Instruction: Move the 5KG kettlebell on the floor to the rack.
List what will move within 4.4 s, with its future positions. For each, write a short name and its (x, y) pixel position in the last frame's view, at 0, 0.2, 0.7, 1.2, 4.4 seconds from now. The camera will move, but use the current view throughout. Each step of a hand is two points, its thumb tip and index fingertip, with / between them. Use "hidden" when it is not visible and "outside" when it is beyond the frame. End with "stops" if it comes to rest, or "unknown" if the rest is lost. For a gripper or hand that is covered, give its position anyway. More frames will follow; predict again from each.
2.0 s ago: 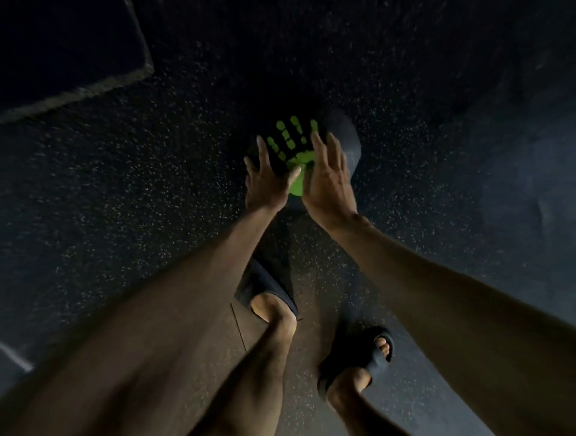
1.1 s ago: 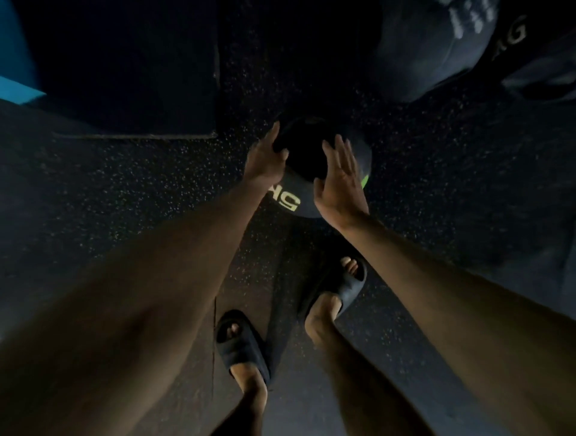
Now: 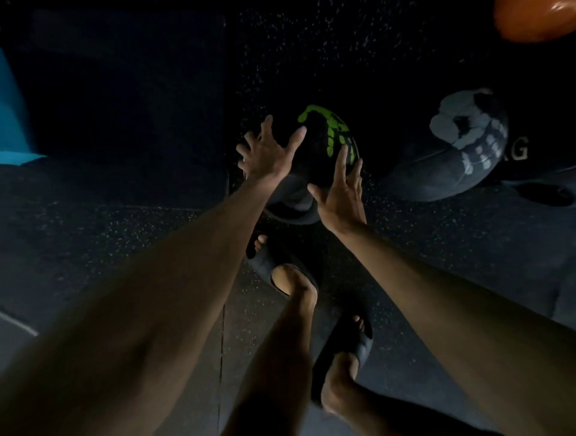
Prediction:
black 5KG medicine ball with green handprint: (304, 164) (302, 144) (308, 111) (305, 116) hidden
left hand: (300, 131)/(268, 120) (291, 120)/(263, 107) (288, 76)/(265, 84) (257, 74)/(257, 104) unknown
right hand: (309, 185)/(346, 147) (314, 140)/(346, 111) (337, 111)/(362, 69) (335, 117)/(357, 121) unknown

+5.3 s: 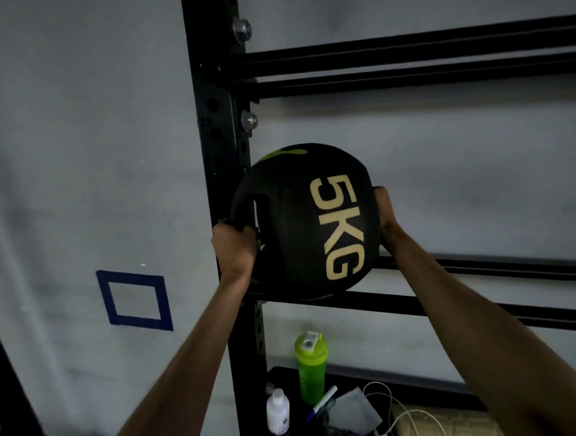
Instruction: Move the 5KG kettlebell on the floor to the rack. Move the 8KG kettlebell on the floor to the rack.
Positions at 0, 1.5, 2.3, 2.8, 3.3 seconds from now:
black 5KG medicine ball with green handprint: (304, 221) (325, 221) (325, 255) stops
left hand: (242, 232)/(249, 235) (302, 234)/(273, 230) outside outside outside
right hand: (356, 200)/(362, 208) (398, 222)/(381, 226) outside outside outside

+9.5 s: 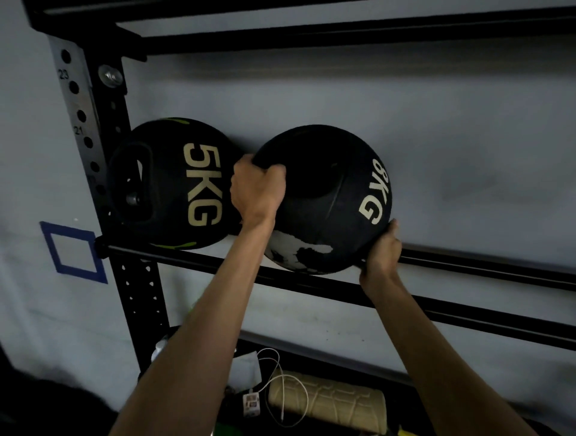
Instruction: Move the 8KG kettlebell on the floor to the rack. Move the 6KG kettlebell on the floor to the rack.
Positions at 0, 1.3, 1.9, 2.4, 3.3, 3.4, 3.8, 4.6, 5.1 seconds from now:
black 8KG medicine ball with gray handprint: (320, 199) (278, 194) (267, 194) (264, 220) stops
left hand: (279, 175)/(276, 168) (239, 191)/(233, 180) (236, 198)/(234, 184) (227, 264)/(216, 251) outside outside outside outside outside
right hand: (392, 221)/(367, 217) (356, 187)/(343, 190) (351, 207)/(343, 203) (343, 275)/(340, 261) outside outside outside outside outside

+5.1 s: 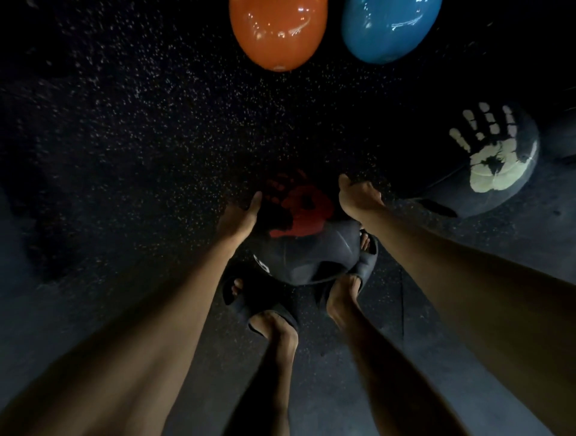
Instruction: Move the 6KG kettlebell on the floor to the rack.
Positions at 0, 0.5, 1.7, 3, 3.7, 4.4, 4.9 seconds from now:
black 6KG medicine ball with red handprint: (304, 225) (323, 226) (343, 200) hidden hidden hidden hidden
left hand: (260, 189)/(252, 205) (292, 168)/(275, 199) (257, 137)/(273, 155) unknown
right hand: (346, 174)/(359, 193) (366, 202)/(387, 194) (426, 195)/(403, 197) unknown

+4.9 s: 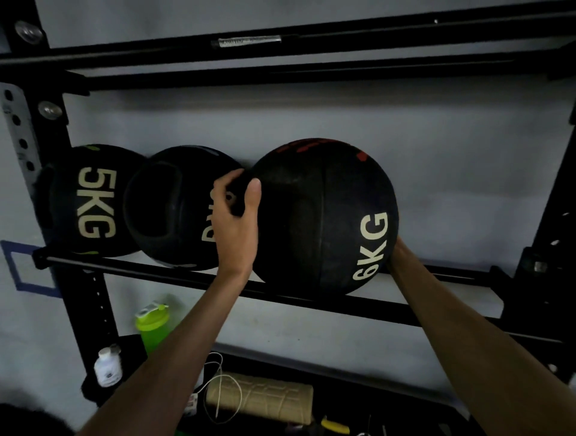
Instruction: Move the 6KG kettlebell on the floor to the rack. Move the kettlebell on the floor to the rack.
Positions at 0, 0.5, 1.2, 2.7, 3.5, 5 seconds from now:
black 6KG medicine ball with red handprint: (320, 217) (307, 216) (319, 218) hidden hidden hidden
left hand: (252, 181)/(244, 175) (247, 185)/(247, 184) (290, 166)/(277, 170) outside outside outside
right hand: (375, 211)/(366, 228) (396, 192)/(366, 202) (392, 207)/(378, 216) outside outside outside

